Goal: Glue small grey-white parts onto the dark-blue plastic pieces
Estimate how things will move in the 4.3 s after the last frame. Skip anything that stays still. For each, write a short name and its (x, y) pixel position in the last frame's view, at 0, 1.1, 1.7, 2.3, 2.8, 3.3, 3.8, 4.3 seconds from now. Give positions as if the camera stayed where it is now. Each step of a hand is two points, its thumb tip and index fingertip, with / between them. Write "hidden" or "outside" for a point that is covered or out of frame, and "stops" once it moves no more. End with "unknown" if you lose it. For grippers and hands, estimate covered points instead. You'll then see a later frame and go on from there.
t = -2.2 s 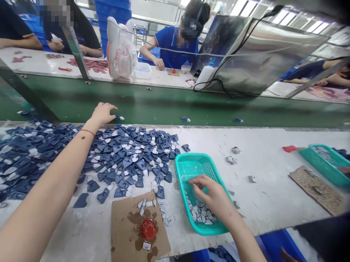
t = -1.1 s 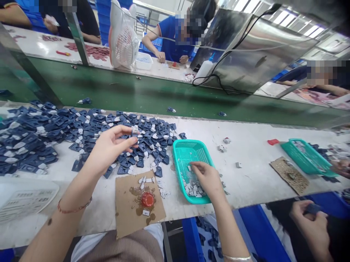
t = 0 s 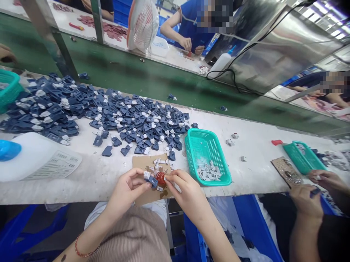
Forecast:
dark-blue plastic piece with white tip: (150, 178) (154, 180) (159, 181) (154, 120) (130, 75) (49, 63) stops
dark-blue plastic piece with white tip: (172, 97) (172, 97) (172, 97) (172, 97) (172, 97) (162, 75) (206, 65) (153, 147)
small grey-white part: (165, 177) (159, 182) (162, 181) hidden hidden hidden hidden hidden
left hand: (152, 182)/(146, 176) (159, 184)/(154, 180) (165, 184)/(162, 180) (156, 121)/(157, 119) (131, 81)/(129, 80) (142, 86)/(137, 85) (165, 87)/(158, 85) (155, 152)/(153, 146)
right hand: (168, 179)/(165, 182) (161, 184)/(157, 182) (165, 175)/(153, 170) (212, 164)/(207, 162) (210, 163)/(205, 161) (208, 156)/(203, 156) (205, 158)/(200, 154) (205, 157)/(201, 158)

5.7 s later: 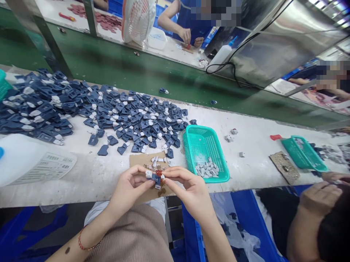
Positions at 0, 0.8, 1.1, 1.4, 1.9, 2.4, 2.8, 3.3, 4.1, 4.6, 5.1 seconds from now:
dark-blue plastic piece with white tip: (154, 177) (155, 177) (161, 178) (161, 172) (138, 78) (122, 72) (110, 68) stops
dark-blue plastic piece with white tip: (164, 91) (164, 91) (164, 91) (164, 91) (164, 91) (164, 91) (155, 65) (214, 44) (156, 163) (151, 170) (149, 177)
small grey-white part: hidden hidden hidden hidden hidden hidden hidden hidden (200, 157) (193, 161) (162, 176)
left hand: (156, 179)/(150, 177) (159, 181)/(153, 178) (164, 181)/(158, 179) (164, 176)/(162, 172) (141, 83)/(140, 80) (120, 75)/(114, 74) (128, 84)/(130, 82) (153, 79)/(149, 74) (157, 161)/(154, 156) (152, 172)/(149, 165) (150, 179)/(145, 172)
right hand: (164, 178)/(162, 176) (161, 181)/(158, 178) (170, 170)/(156, 167) (165, 167)/(154, 164) (215, 153)/(206, 150) (204, 163)/(199, 164) (203, 154)/(197, 154) (203, 155)/(198, 151) (201, 157)/(199, 154) (195, 163)/(192, 161) (165, 176)/(161, 177)

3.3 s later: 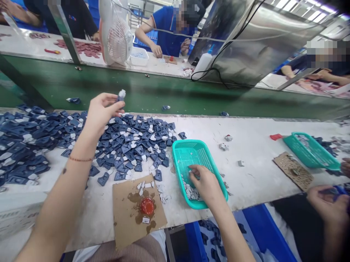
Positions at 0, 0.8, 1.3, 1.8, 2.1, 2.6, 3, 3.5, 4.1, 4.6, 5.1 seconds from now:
dark-blue plastic piece with white tip: (121, 98) (123, 207) (115, 218) (112, 227) (114, 227) (120, 227) (116, 226) (118, 233) (134, 210) (97, 101) hidden
dark-blue plastic piece with white tip: (166, 108) (166, 108) (166, 108) (166, 108) (166, 108) (166, 108) (166, 108) (166, 108) (166, 108) (124, 104) (93, 101)
small grey-white part: hidden (189, 175) (177, 186) (142, 210) (142, 209) (141, 214) (134, 219) (140, 226) (146, 203) hidden hidden
left hand: (124, 103)/(120, 98) (130, 195)/(132, 186) (126, 210)/(125, 199) (124, 220)/(122, 208) (127, 221)/(124, 211) (135, 221)/(130, 213) (135, 219)/(128, 213) (137, 223)/(132, 217) (142, 207)/(148, 199) (94, 99)/(93, 97) (97, 102)/(94, 101)
right hand: (192, 172)/(188, 168) (190, 175)/(189, 171) (179, 188)/(176, 186) (146, 209)/(142, 210) (144, 210)/(142, 212) (141, 217)/(142, 211) (136, 223)/(135, 220) (141, 211)/(132, 205) (165, 195)/(153, 188) (187, 184)/(187, 189) (196, 173)/(194, 175)

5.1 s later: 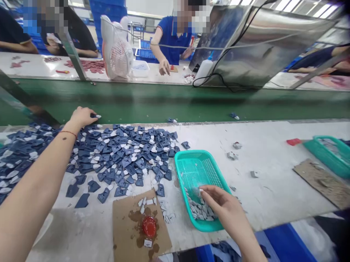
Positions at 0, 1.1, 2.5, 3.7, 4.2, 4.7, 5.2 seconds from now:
dark-blue plastic piece with white tip: (96, 116) (112, 198) (125, 241) (137, 231) (97, 110) (83, 114) (68, 118)
dark-blue plastic piece with white tip: (172, 121) (172, 121) (172, 121) (172, 121) (172, 121) (106, 123) (108, 111)
small grey-white part: (201, 190) (175, 205) (133, 244) (137, 239) hidden hidden hidden
left hand: (100, 116)/(96, 116) (114, 203)/(117, 191) (130, 248)/(127, 240) (138, 243)/(143, 236) (97, 114)/(97, 113) (108, 123)/(108, 120) (109, 107)/(110, 106)
right hand: (200, 190)/(198, 191) (177, 210)/(176, 207) (134, 247)/(133, 248) (138, 228)/(130, 211) (210, 193)/(204, 185) (209, 198)/(200, 195) (206, 191)/(201, 187)

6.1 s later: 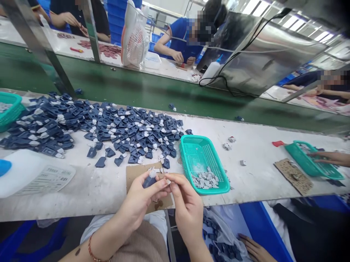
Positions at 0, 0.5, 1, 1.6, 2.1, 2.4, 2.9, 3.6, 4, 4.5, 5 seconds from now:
dark-blue plastic piece with white tip: (150, 178) (142, 194) (140, 194) (137, 186) (140, 185) (145, 185) (146, 186) stops
small grey-white part: (168, 181) hidden hidden (157, 186) (156, 186) (159, 186) (151, 186) stops
left hand: (169, 179)/(163, 178) (159, 203)/(151, 200) (157, 202)/(149, 199) (138, 183)/(143, 180) (141, 184)/(142, 181) (146, 185)/(145, 182) (148, 187)/(145, 184) stops
right hand: (173, 183)/(166, 176) (157, 210)/(151, 204) (155, 209)/(150, 207) (160, 187)/(158, 190) (159, 187)/(157, 189) (161, 188)/(160, 189) (154, 189)/(152, 188) (152, 191)/(148, 188) (157, 188)/(152, 182) (151, 188)/(147, 184) (152, 187)/(149, 182)

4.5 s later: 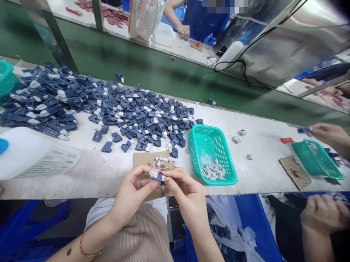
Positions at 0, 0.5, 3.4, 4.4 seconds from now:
dark-blue plastic piece with white tip: (211, 101) (211, 101) (177, 91) (160, 126)
left hand: (162, 180)/(159, 175) (162, 180)/(159, 175) (182, 92)/(180, 89) (169, 132)/(161, 122)
right hand: (165, 178)/(161, 174) (167, 178)/(163, 172) (191, 172)/(187, 165) (201, 154)/(196, 152)

